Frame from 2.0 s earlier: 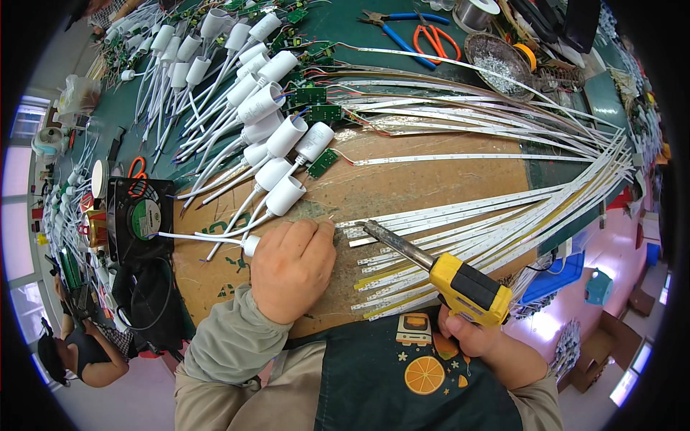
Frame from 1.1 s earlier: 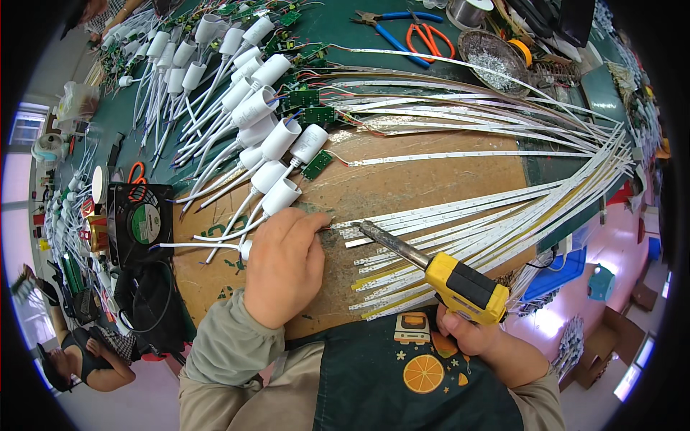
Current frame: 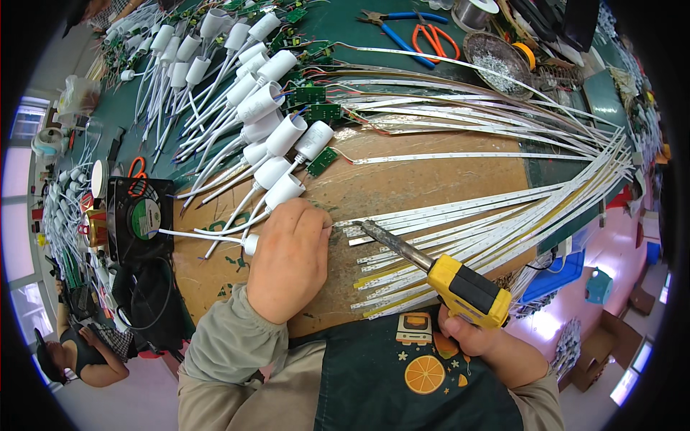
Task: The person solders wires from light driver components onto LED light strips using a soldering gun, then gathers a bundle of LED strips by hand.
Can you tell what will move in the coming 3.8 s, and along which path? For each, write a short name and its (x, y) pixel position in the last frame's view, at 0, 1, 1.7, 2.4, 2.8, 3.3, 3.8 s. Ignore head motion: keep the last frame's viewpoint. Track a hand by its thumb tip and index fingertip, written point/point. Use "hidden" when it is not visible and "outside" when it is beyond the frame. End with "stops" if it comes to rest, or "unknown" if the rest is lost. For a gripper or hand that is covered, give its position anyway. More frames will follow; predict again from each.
yellow soldering gun: (461, 288) (466, 284) (521, 254) (525, 255) (525, 258) stops
white lamp socket with driver board and cable: hidden hidden (251, 244) (250, 245) (248, 246) (269, 212) (300, 165)
single white LED strip: (454, 204) (454, 204) (454, 204) (454, 204) (454, 204) (487, 165) (489, 153)
right hand: (445, 321)/(438, 307) (440, 320)/(440, 315) (499, 293)/(488, 248) (503, 294)/(489, 248) (502, 295)/(490, 250) stops

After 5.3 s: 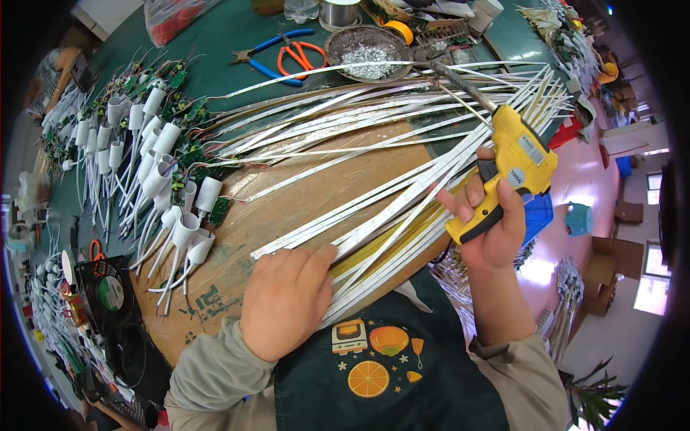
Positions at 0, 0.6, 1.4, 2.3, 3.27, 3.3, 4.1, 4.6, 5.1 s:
yellow soldering gun: (520, 153) (500, 135) (472, 144) (460, 188) (454, 226) (454, 225) (455, 233) (442, 238) (436, 238)
bundle of white and yellow LED strips: (415, 215) (402, 214) (390, 218) (390, 215) (378, 218) (377, 218) (378, 223) (362, 228) (362, 228)
left hand: (327, 282)/(331, 255) (307, 278)/(301, 246) (278, 246)/(277, 223) (321, 296)/(299, 243) (341, 291)/(299, 219) (342, 294)/(300, 221) (306, 310)/(275, 258) (226, 268)/(202, 234) (137, 121)/(126, 118)
right hand: (505, 180)/(480, 151) (485, 162)/(460, 136) (456, 182)/(433, 151) (434, 241)/(414, 195) (434, 271)/(409, 229) (434, 271)/(409, 229) (433, 284)/(411, 235) (422, 287)/(400, 241) (415, 286)/(396, 241)

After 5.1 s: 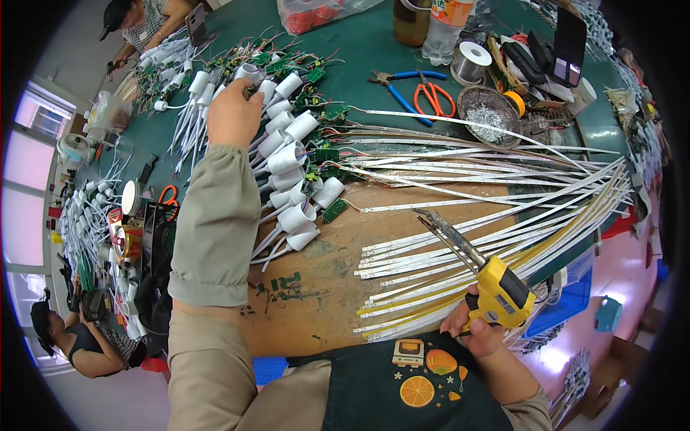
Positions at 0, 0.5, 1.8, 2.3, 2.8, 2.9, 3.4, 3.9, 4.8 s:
yellow soldering gun: (501, 290) (501, 289) (503, 286) (503, 285) (498, 289) (490, 298) (465, 315) (458, 312) (457, 306)
white lamp socket with driver board and cable: (265, 92) (269, 88) (297, 285) (283, 295) hidden hidden hidden (286, 279) (285, 279)
left hand: (262, 95)/(249, 88) (273, 93)/(260, 78) (348, 284)/(346, 265) (346, 267)/(354, 258) (344, 259)/(350, 253) (346, 257)/(351, 252) stops
right hand: (474, 325)/(468, 284) (473, 324)/(467, 284) (478, 324)/(470, 281) (476, 323)/(467, 282) (474, 329)/(465, 286) (467, 336)/(458, 294) (440, 352)/(439, 344) (440, 341)/(439, 343) (438, 340)/(434, 323)

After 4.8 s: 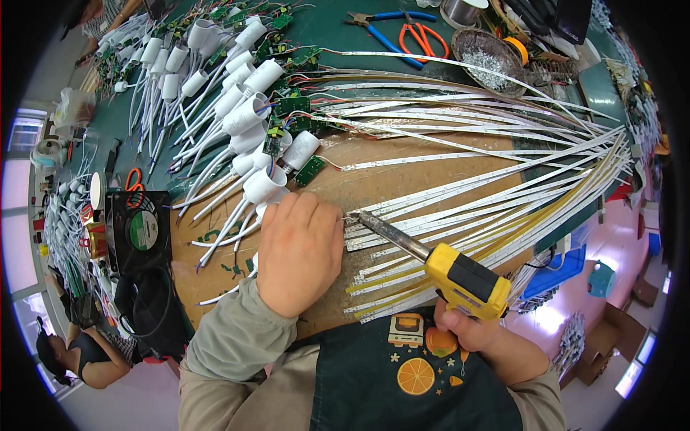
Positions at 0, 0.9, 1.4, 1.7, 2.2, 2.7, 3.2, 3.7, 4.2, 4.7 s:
right hand: (440, 317)/(435, 296) (443, 318)/(440, 276) (442, 314)/(440, 277) (442, 312)/(438, 280) (438, 315)/(436, 287) (441, 314)/(439, 280) (435, 317)/(431, 290) (444, 316)/(441, 280) (448, 317)/(447, 276) (445, 313)/(443, 289)

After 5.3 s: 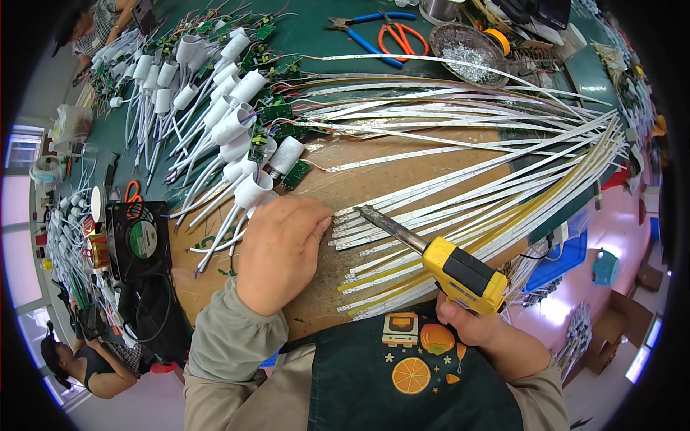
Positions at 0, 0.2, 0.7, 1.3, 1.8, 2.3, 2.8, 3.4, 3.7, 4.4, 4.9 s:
yellow soldering gun: (458, 272) (457, 272) (456, 271) (455, 271) (454, 271) (453, 271) (451, 273) (444, 274) (460, 269) (481, 255) (484, 253)
right hand: (438, 309)/(436, 286) (437, 309)/(434, 288) (436, 308)/(435, 291) (435, 311)/(435, 290) (435, 310)/(435, 290) (434, 312)/(435, 292) (432, 314)/(434, 295) (428, 314)/(429, 292) (437, 311)/(434, 284) (457, 299)/(450, 256) (462, 297)/(452, 250)

